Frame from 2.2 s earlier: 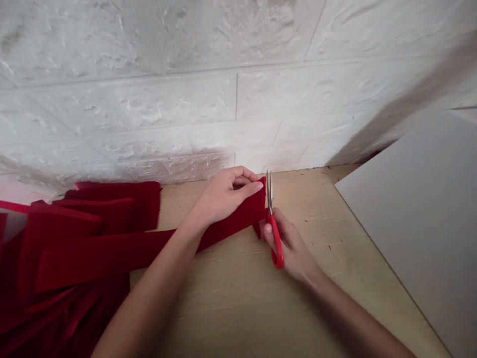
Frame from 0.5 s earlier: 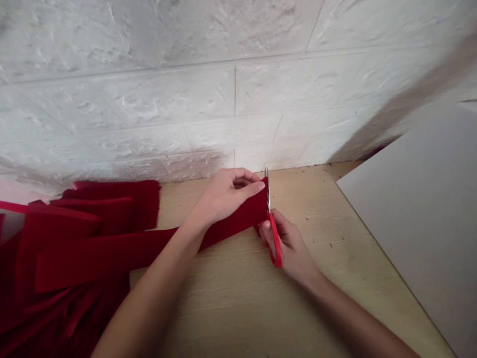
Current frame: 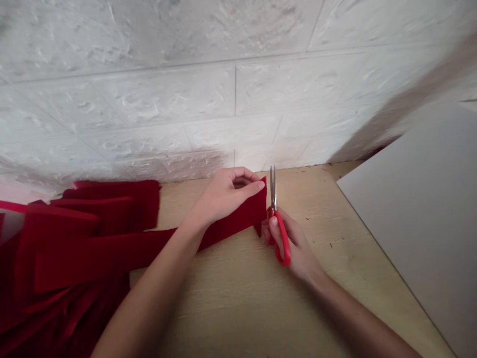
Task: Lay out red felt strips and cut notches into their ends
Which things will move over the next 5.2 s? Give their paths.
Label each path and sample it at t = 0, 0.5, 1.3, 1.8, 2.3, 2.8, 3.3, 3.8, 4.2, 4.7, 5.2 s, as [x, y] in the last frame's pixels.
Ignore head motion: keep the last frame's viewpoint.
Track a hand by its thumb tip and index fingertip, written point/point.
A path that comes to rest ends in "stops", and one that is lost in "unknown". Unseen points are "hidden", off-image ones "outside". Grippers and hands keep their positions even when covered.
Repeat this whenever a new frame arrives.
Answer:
red-handled scissors: [277, 220] [274, 225] [274, 220] [274, 224] [273, 224] [276, 221] [272, 223] [272, 223] [271, 221] [282, 211] [311, 189]
left hand: [266, 184]/[262, 188] [266, 182]/[263, 187] [264, 183]/[261, 187] [267, 183]/[263, 186] [266, 180]/[262, 184] [265, 178]/[260, 182] [265, 179]/[261, 183] [265, 179]/[261, 183] [265, 179]/[261, 183] [268, 181]/[263, 183] [252, 201]/[247, 203]
right hand: [267, 214]/[270, 232] [262, 218]/[265, 232] [265, 215]/[269, 233] [262, 219]/[264, 232] [263, 218]/[264, 233] [264, 216]/[266, 231] [262, 219]/[265, 234] [261, 218]/[267, 234] [260, 217]/[266, 233] [271, 207]/[274, 222] [304, 197]/[311, 199]

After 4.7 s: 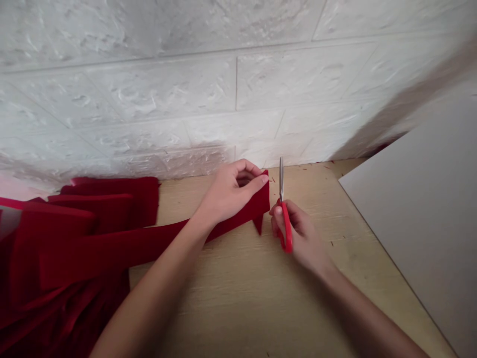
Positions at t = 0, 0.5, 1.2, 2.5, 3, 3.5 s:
red-handled scissors: [284, 209] [313, 187] [309, 194] stops
notched red felt strip: [156, 244] [153, 244] [160, 261] [187, 252] [192, 249] [232, 247]
left hand: [270, 178]/[264, 180] [253, 198]/[248, 200] [256, 240]/[242, 210] unknown
right hand: [272, 205]/[276, 220] [306, 194]/[313, 197] [313, 193]/[317, 193] [273, 211]/[274, 215] [271, 217]/[272, 215] [271, 224]/[273, 220]

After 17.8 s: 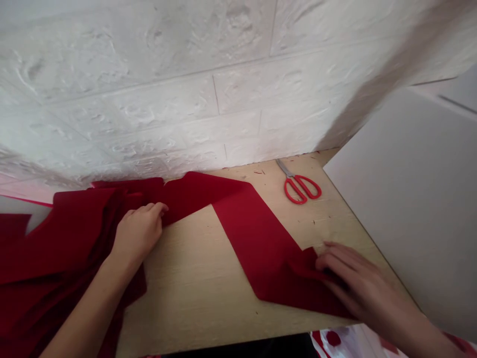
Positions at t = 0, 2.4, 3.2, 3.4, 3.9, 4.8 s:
long red felt strip: [252, 227] [246, 226] [261, 230] [258, 235] [231, 250] [227, 247]
left hand: [158, 211]/[164, 209] [158, 217]/[166, 209] [204, 223]/[206, 205] [199, 219]/[197, 206] [144, 213]/[140, 219] [164, 221]/[166, 218]
right hand: [323, 271]/[321, 274] [340, 227]/[343, 192] [324, 216]/[328, 213] [336, 217]/[339, 215] [316, 229]/[317, 228] [321, 225]/[323, 218]

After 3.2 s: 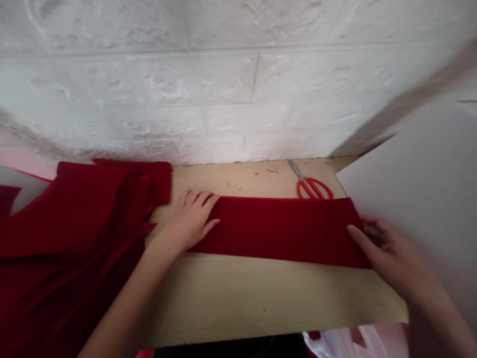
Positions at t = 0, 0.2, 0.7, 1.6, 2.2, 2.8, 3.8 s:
long red felt strip: [274, 230] [271, 235] [249, 248] [241, 243] [235, 241] [232, 242] [232, 239]
left hand: [216, 216]/[219, 199] [213, 213]/[210, 198] [163, 200]/[158, 206] [178, 211]/[179, 208] [207, 227]/[216, 219] [257, 252]/[263, 224] [258, 245]/[256, 215]
right hand: [346, 223]/[346, 220] [355, 225]/[354, 223] [336, 235]/[332, 234] [339, 232]/[339, 225] [319, 229]/[319, 223] [321, 206]/[313, 203] [316, 208]/[315, 207]

